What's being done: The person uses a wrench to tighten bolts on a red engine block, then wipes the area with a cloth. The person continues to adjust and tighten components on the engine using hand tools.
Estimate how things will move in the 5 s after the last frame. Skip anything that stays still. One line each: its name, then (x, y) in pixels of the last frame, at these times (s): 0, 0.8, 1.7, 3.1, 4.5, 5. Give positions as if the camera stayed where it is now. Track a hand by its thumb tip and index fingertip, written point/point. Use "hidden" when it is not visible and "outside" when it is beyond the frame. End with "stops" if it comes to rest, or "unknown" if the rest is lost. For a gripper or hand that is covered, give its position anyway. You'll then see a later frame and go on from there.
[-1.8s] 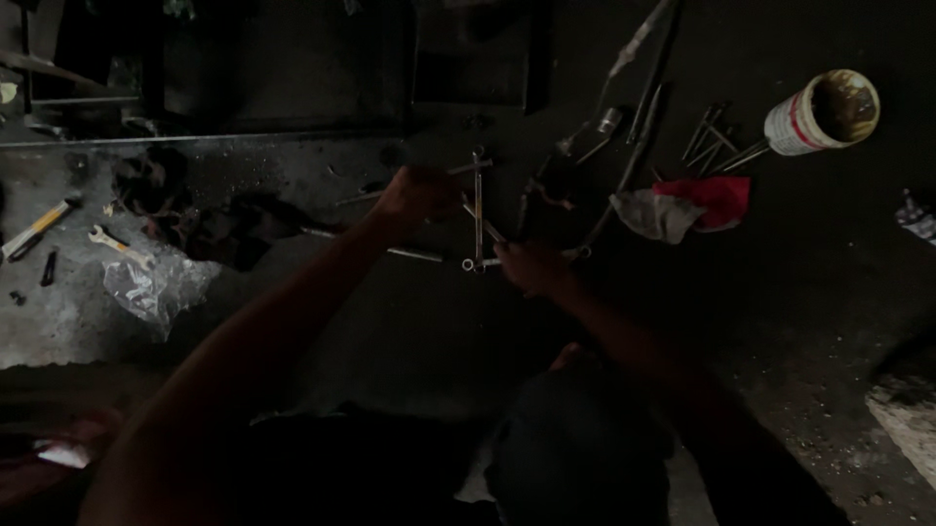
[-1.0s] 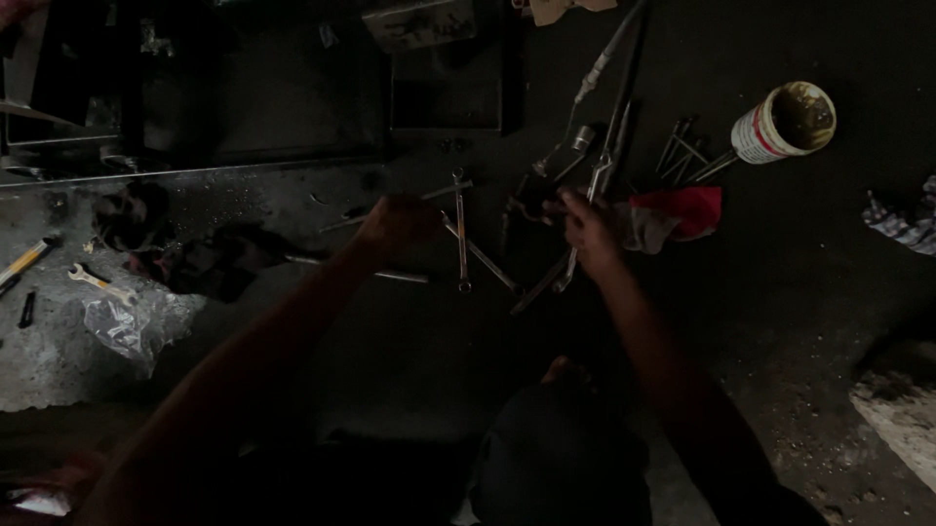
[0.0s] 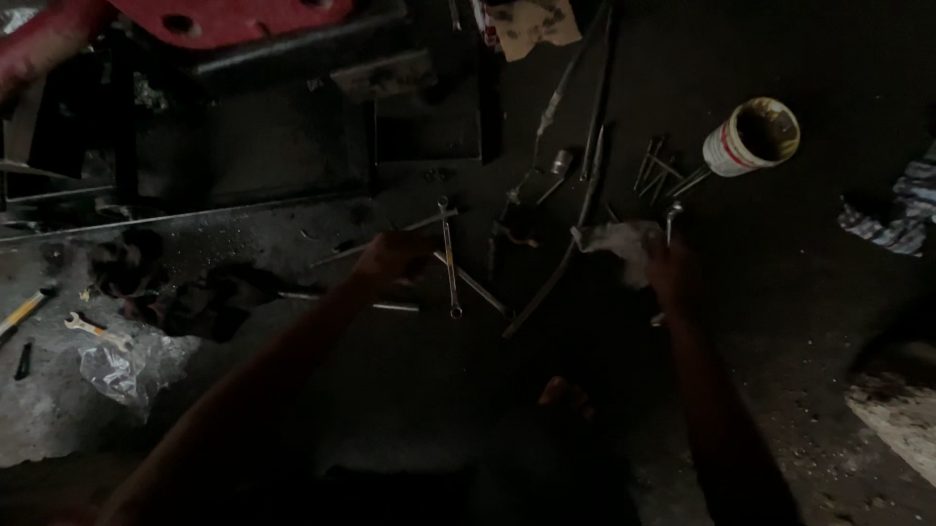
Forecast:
large silver ring wrench: (667, 263) (498, 253) hidden hidden hidden hidden
red and white cloth: (638, 251) (484, 231) (607, 256) hidden (545, 285) (545, 285)
left hand: (427, 262)/(435, 252) (473, 258)/(488, 249) (459, 203)/(484, 200) (59, 58)/(87, 31) outside outside
right hand: (648, 235)/(651, 247) (488, 217)/(477, 226) (584, 244)/(590, 241) (187, 134)/(187, 127) outside outside

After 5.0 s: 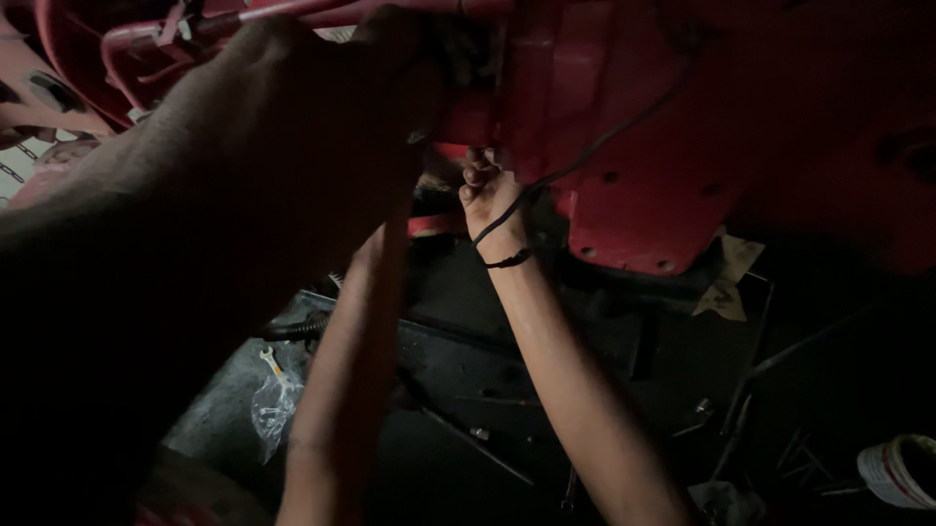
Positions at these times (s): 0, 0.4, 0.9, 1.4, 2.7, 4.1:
left hand: (388, 128)/(403, 123) (381, 137)/(395, 135) (385, 143)/(399, 140) (467, 133)/(480, 136) (449, 141)/(472, 146) (414, 162)/(425, 162)
right hand: (504, 146)/(488, 153) (520, 144)/(489, 139) (492, 148)/(487, 126) (515, 139)/(498, 135) (510, 153)/(493, 144) (463, 132)/(459, 125)

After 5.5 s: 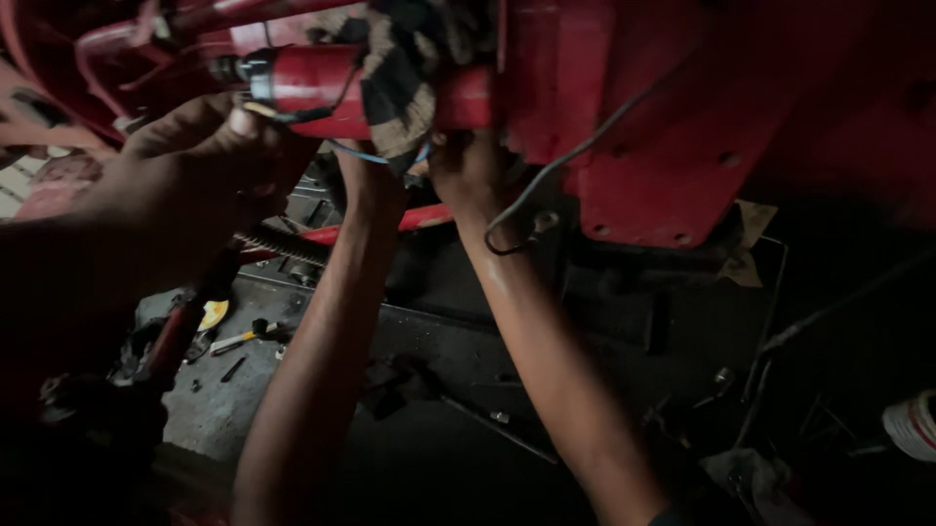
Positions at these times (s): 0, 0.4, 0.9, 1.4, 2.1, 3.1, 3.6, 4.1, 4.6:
slim ring wrench with orange band: (582, 467) (582, 467) (582, 467) (582, 467) (582, 467) (582, 467) (582, 467) (629, 446) (622, 418)
dull grey ring wrench: hidden hidden hidden hidden (605, 458) (605, 458) (605, 458) (612, 446) (605, 430)
left hand: (367, 112)/(383, 97) (373, 106)/(396, 93) (400, 120)/(414, 113) (425, 124)/(435, 127) (425, 110)/(406, 102) (434, 123)/(399, 113) unknown
right hand: (478, 106)/(461, 107) (478, 113)/(462, 109) (489, 115)/(460, 109) (491, 146)/(475, 154) (497, 136)/(479, 134) (491, 165)/(485, 164) (551, 378)/(558, 379) (612, 435)/(620, 424) (616, 434)/(624, 433)

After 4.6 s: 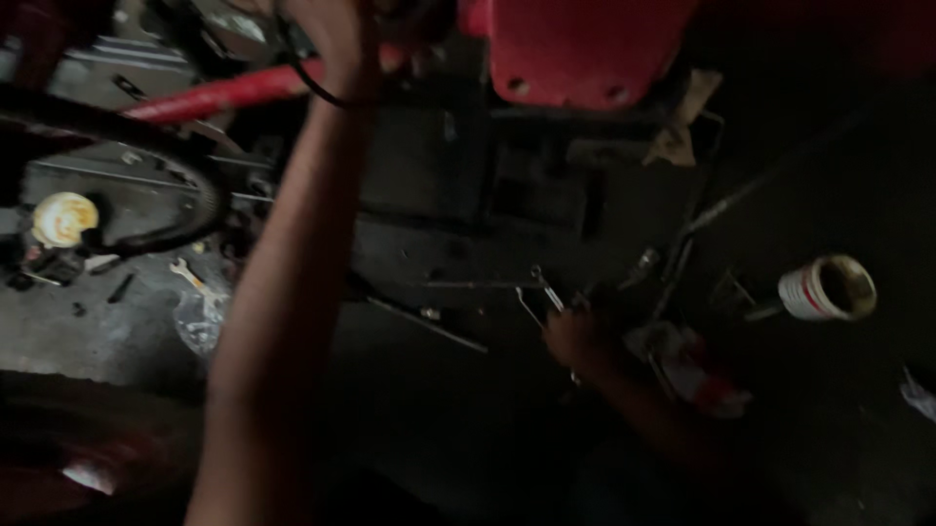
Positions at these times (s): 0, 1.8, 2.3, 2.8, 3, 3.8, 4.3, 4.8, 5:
large silver ring wrench: (663, 380) (663, 380) (663, 380) (629, 366) (493, 274) (311, 75) (318, 86) (263, 30) (223, 48)
slim ring wrench with orange band: (560, 310) (578, 287) (498, 304) stops
dull grey ring wrench: (544, 329) (497, 355) stops
right hand: (554, 334)/(562, 333) (577, 294)/(576, 293) (577, 308)/(577, 305) (626, 387)/(627, 363) (522, 312)/(516, 299) (370, 98)/(355, 87) (370, 98)/(352, 82) (298, 34)/(287, 10) (260, 45)/(256, 39)

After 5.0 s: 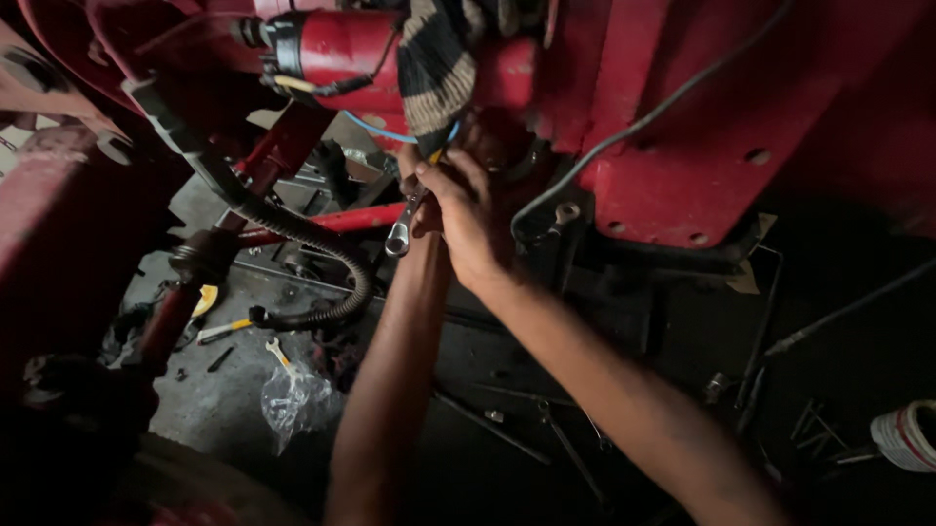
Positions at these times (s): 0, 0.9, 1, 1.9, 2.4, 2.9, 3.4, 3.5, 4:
large silver ring wrench: (423, 184) (473, 214) (461, 202) (445, 175) (491, 182) (500, 175) (464, 187) (508, 173) (393, 147)
left hand: (419, 141)/(462, 132) (435, 109)/(462, 101) (436, 112)/(466, 105) (432, 103)/(450, 129) (412, 122)/(451, 105) (394, 121)/(424, 120) (410, 114)/(447, 104) (411, 108)/(442, 103) (372, 128)/(409, 90)
right hand: (423, 168)/(417, 162) (472, 222)/(467, 196) (466, 220)/(471, 208) (465, 122)/(456, 129) (475, 133)/(469, 141) (468, 124)/(454, 128) (465, 131)/(460, 129) (476, 131)/(471, 151) (413, 120)/(403, 118)

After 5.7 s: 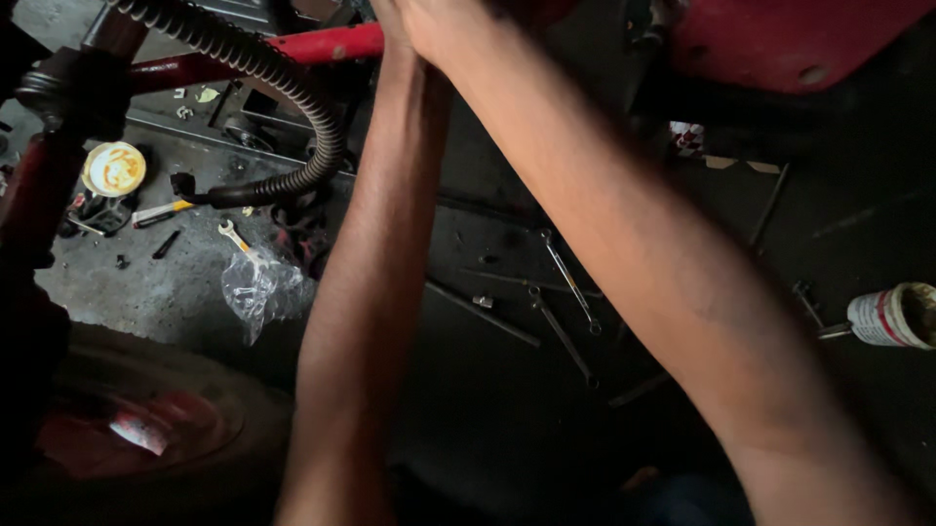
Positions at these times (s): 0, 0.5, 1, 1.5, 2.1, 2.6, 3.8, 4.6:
large silver ring wrench: hidden (454, 39) (552, 24) (478, 5) outside outside outside outside

